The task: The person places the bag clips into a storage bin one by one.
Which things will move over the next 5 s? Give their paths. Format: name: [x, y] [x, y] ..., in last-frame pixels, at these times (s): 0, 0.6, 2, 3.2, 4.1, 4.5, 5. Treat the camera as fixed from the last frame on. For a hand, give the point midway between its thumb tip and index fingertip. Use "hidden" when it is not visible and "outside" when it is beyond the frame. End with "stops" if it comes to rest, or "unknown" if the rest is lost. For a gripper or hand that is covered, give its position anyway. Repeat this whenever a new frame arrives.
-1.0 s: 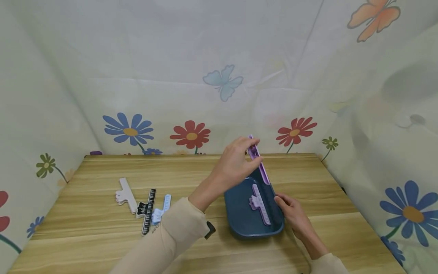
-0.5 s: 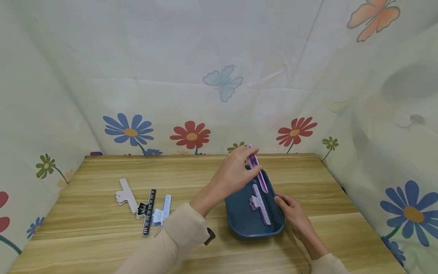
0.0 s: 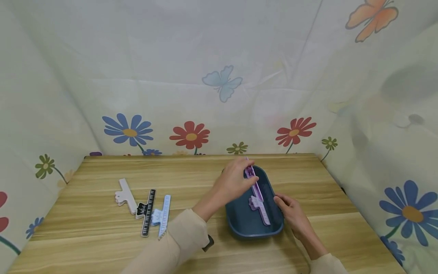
purple bag clip: [253, 181] [252, 192] [252, 205] [248, 207] [246, 204] stops
left hand: [252, 169] [250, 181] [250, 195] [253, 186] [261, 156] [260, 151] [245, 148]

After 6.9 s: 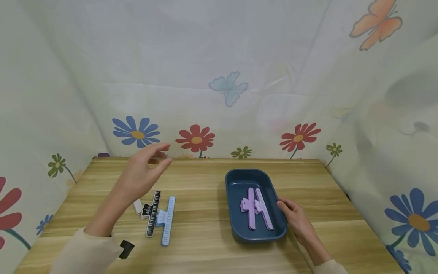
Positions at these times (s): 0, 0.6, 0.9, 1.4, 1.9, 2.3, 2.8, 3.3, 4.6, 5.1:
left hand: [168, 153] [153, 154] [150, 159] [152, 169] [154, 181] [155, 189] [158, 203] [161, 209] [165, 213] [169, 208]

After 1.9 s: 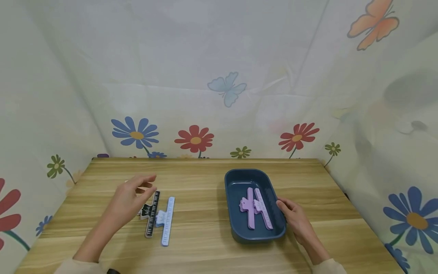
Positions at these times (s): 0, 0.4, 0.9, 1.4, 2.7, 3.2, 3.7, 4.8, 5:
light blue bag clip: [166, 220] [166, 220] [166, 220] [166, 220] [169, 219] [168, 216] [169, 209] [167, 150] [167, 146]
left hand: [153, 181] [154, 190] [157, 203] [161, 209] [164, 214] [169, 208] [171, 201] [164, 147] [162, 142]

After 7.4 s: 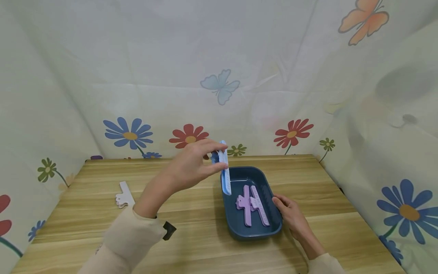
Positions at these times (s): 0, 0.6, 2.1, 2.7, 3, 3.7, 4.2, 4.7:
light blue bag clip: [224, 166] [237, 169] [241, 181] [238, 191] [236, 196] [234, 202] [233, 204] [235, 207]
left hand: [223, 157] [235, 161] [240, 172] [238, 183] [236, 187] [234, 192] stops

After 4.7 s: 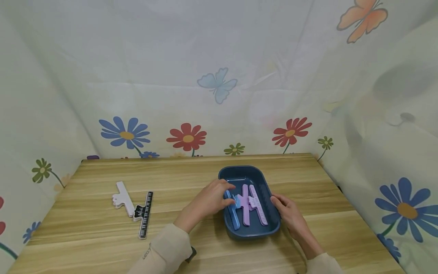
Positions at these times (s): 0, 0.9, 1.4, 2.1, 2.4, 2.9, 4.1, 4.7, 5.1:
left hand: [231, 193] [230, 190] [233, 179] [239, 154] [240, 151] [228, 150] [185, 148] [157, 154] [144, 157]

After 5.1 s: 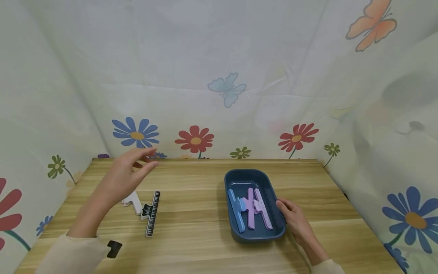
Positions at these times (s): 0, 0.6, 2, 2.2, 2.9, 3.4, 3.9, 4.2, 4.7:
black piano-pattern bag clip: [151, 213] [151, 213] [151, 213] [151, 213] [151, 213] [152, 213] [154, 212] [157, 208] [156, 202]
left hand: [155, 156] [144, 161] [146, 196] [147, 199] [149, 207] [149, 208] [151, 207] [153, 204] [154, 196]

